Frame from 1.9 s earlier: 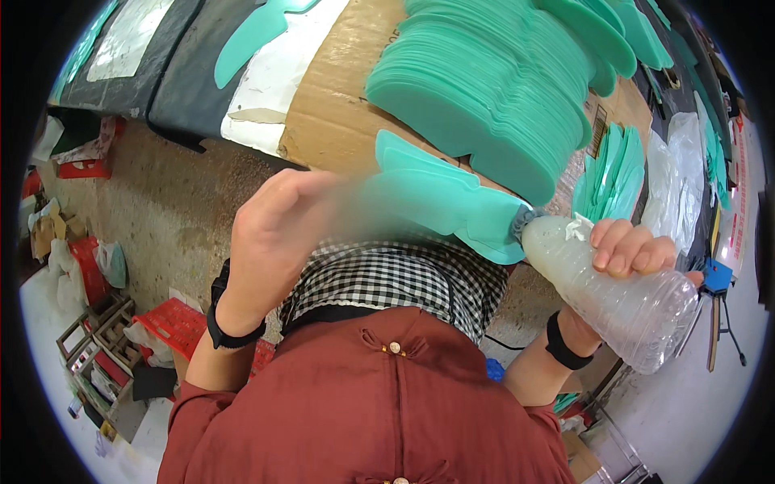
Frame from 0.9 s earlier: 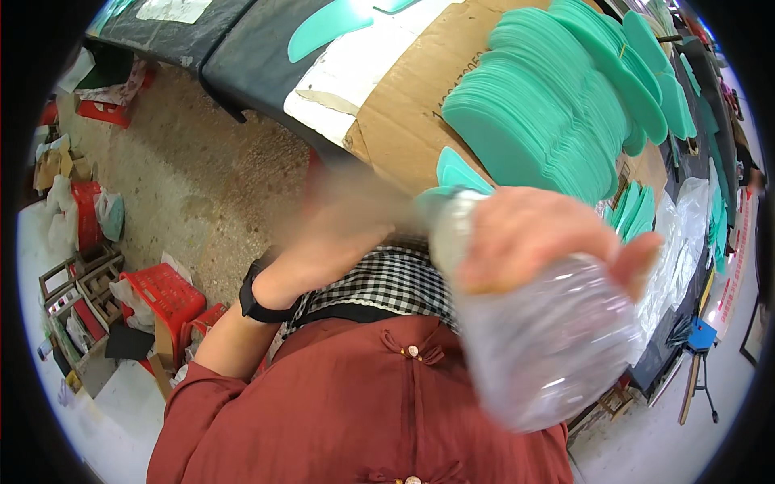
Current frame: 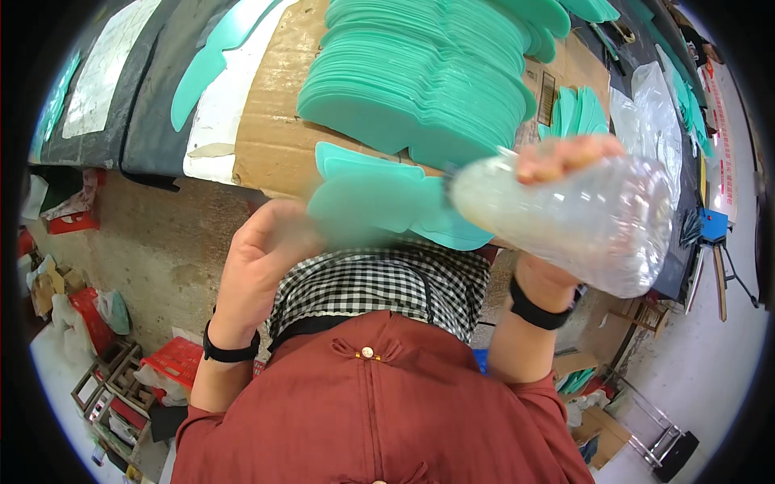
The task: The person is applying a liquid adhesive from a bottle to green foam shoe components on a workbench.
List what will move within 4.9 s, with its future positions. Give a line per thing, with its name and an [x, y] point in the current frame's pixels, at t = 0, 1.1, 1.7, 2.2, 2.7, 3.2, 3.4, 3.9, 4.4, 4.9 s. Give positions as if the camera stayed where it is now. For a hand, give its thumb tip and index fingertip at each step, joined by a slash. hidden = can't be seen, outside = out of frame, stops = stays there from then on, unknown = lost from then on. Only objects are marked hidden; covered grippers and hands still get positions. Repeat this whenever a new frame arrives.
clear plastic glue bottle: [563, 218] [605, 267] [590, 278] [486, 239] [428, 133] [342, 167] [387, 227] [465, 199] [494, 195] [491, 310]
green foam shoe piece: [394, 208] [415, 210] [401, 198] [382, 190] stops
left hand: [309, 237]/[314, 208] [318, 211]/[325, 208] [294, 156]/[320, 138] [281, 170]/[302, 145] [239, 195]/[249, 175] [241, 203]/[248, 184] [236, 207]/[242, 188] [280, 204]/[290, 188] [297, 195]/[314, 178] [284, 193]/[299, 176]
right hand: [656, 218]/[591, 162] [668, 288]/[651, 247] [684, 267]/[664, 275] [615, 121]/[468, 190] outside/[403, 61] outside/[294, 123] outside/[355, 158] [564, 35]/[476, 159] [605, 59]/[477, 135] [636, 226]/[472, 290]

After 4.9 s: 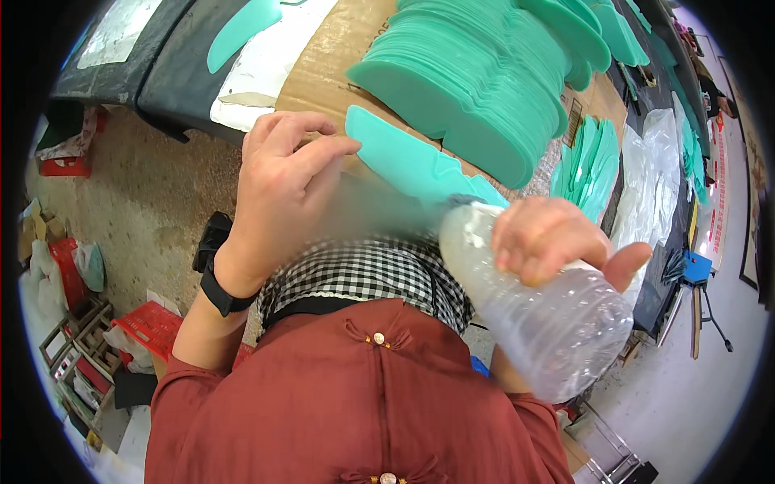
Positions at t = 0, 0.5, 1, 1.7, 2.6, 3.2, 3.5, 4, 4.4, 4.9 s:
clear plastic glue bottle: [536, 302] [455, 249] [548, 195] [580, 231] [565, 317] [574, 255] [601, 303] [593, 302] [594, 293] [581, 263]
left hand: [328, 158]/[348, 144] [256, 131]/[268, 112] [245, 106]/[256, 90] [305, 108]/[317, 93] [198, 72]/[194, 61] [386, 241]/[402, 224] [443, 246]/[453, 241] [447, 240]/[454, 233] [451, 235]/[460, 227] [226, 63]/[201, 52]
right hand: [657, 249]/[525, 282] [624, 118]/[399, 215] [638, 104]/[536, 144] [648, 170]/[589, 175] [658, 298]/[582, 304] [657, 217]/[580, 205] [659, 303]/[637, 302] [649, 299]/[629, 301] [656, 289]/[630, 294] [660, 241]/[597, 246]

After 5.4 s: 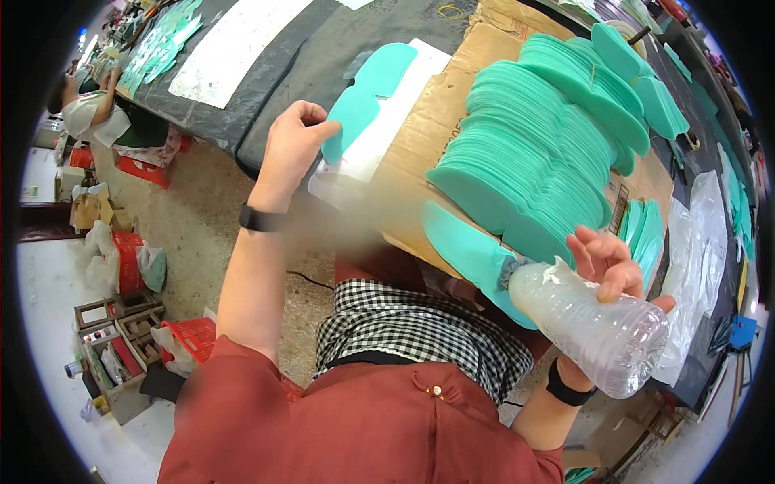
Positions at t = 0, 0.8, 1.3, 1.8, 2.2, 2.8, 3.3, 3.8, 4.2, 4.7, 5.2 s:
clear plastic glue bottle: [590, 324] [623, 378] [571, 301] [530, 282] [525, 230] [553, 363] [586, 349] [518, 212] [597, 356] [527, 178] [592, 377]
green foam shoe piece: [367, 94] [495, 267] [481, 265] stops
left hand: [334, 125]/[319, 121] [432, 250]/[444, 248] [406, 263]/[433, 256] [398, 279]/[415, 266] [406, 274]/[429, 263] [423, 234]/[443, 225] [407, 246]/[430, 240] [377, 254]/[400, 245] [422, 232]/[436, 210] [391, 236]/[407, 216] [422, 218]/[435, 196]
right hand: [680, 303]/[611, 276] [697, 386]/[663, 379] [649, 200]/[568, 263] [591, 136]/[522, 249] [595, 116]/[511, 192] [661, 307]/[554, 366] [678, 295]/[590, 335] [587, 128]/[504, 174] [676, 305]/[603, 352] [538, 170]/[527, 129] [668, 336]/[607, 357]

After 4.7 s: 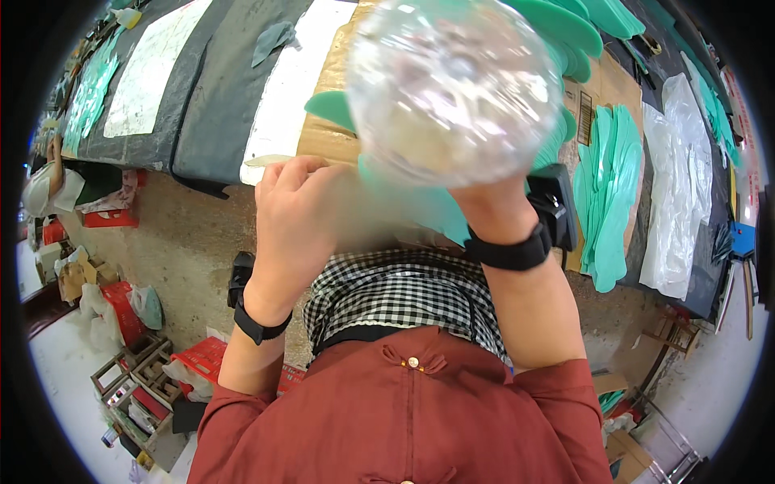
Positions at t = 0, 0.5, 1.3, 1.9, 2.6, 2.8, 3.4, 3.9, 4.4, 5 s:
clear plastic glue bottle: [451, 94] [592, 314] [575, 220] [617, 312] [622, 253] [635, 265] [632, 275] [637, 280] [580, 287] [500, 206]
green foam shoe piece: [333, 109] [333, 109] [333, 109] [461, 162] [478, 170] [478, 170] [489, 165] [433, 211] [422, 203] [398, 208]
left hand: [333, 203]/[343, 177] [359, 174]/[367, 147] [308, 192]/[318, 171] [382, 184]/[394, 159] [473, 270]/[511, 243] [474, 256]/[510, 235] [459, 172]/[473, 159] [384, 191]/[380, 191] [378, 192]/[370, 204] [342, 196]/[320, 206]
right hand: [457, 80]/[437, 43] [674, 252]/[605, 288] [647, 133]/[564, 167] [682, 280]/[638, 300] [680, 232]/[659, 240] [689, 253]/[673, 254] [685, 259]/[677, 268] [694, 262]/[684, 271] [680, 223]/[606, 274] [552, 57]/[486, 176]

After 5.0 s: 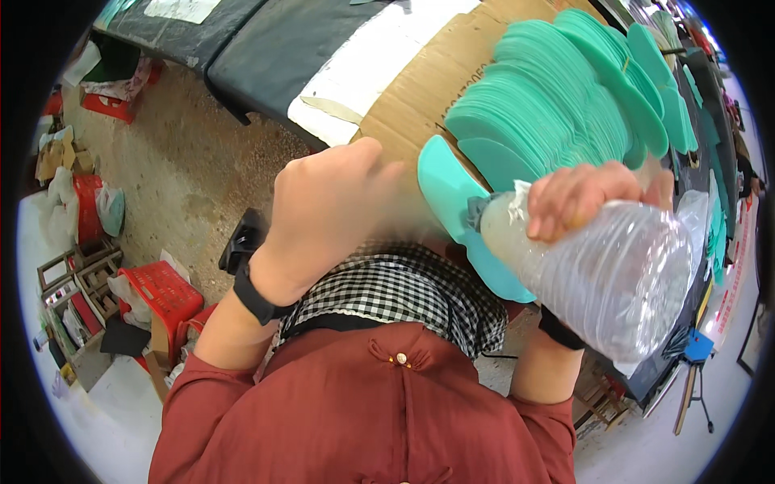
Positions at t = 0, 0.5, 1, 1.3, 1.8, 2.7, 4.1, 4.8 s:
clear plastic glue bottle: [587, 264] [565, 298] [577, 352] [591, 298] [579, 234] [571, 366] [592, 371] [599, 368]
green foam shoe piece: [499, 163] [499, 163] [499, 163] [499, 163] [499, 163] [499, 163] [499, 163] [511, 180]
left hand: [401, 175]/[370, 175] [348, 191]/[354, 174] [388, 188]/[397, 175] [421, 202]/[433, 190] [385, 197]/[394, 181] [394, 180]/[406, 163] [466, 167]/[482, 130] [472, 147]/[488, 113]
right hand: [673, 180]/[590, 237] [668, 186]/[562, 284] [670, 305]/[572, 359] [682, 238]/[601, 288] [663, 154]/[601, 187] [656, 347]/[569, 378] [655, 357]/[590, 369] [655, 362]/[627, 372]

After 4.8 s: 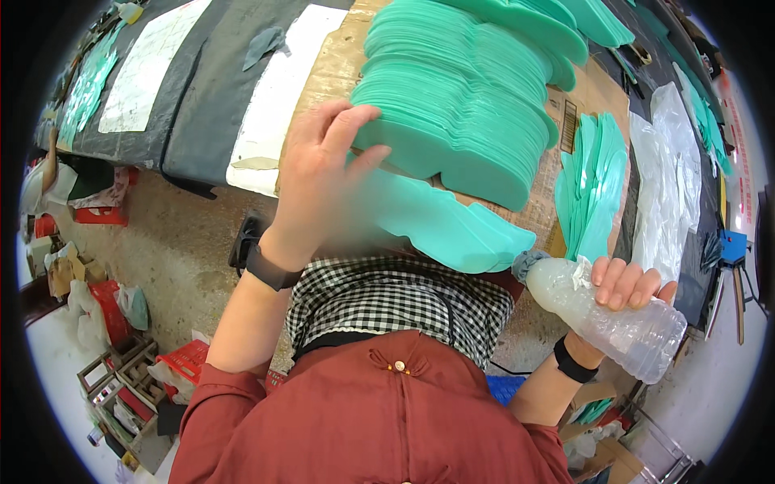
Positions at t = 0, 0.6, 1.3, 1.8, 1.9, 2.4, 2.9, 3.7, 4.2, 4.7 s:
clear plastic glue bottle: [605, 315] [628, 300] [509, 201] [430, 201] [473, 223] [570, 238] [594, 228] [462, 247] [580, 218] [590, 242]
green foam shoe piece: [442, 160] [419, 207] [404, 219] [427, 218] stops
left hand: [376, 147]/[372, 111] [359, 180]/[362, 161] [352, 190]/[355, 172] [286, 219]/[299, 192] [273, 219]/[284, 194] [307, 222]/[326, 199] [335, 218]/[362, 199] [268, 197]/[280, 174] [327, 193]/[332, 173] [353, 200]/[344, 180]
right hand: [673, 283]/[638, 308] [709, 292]/[675, 319] [587, 104]/[486, 149] [468, 28]/[407, 159] [510, 40]/[466, 192] [640, 147]/[580, 230] [664, 167]/[606, 197] [522, 107]/[428, 191] [651, 172]/[599, 182] [658, 234]/[610, 201]

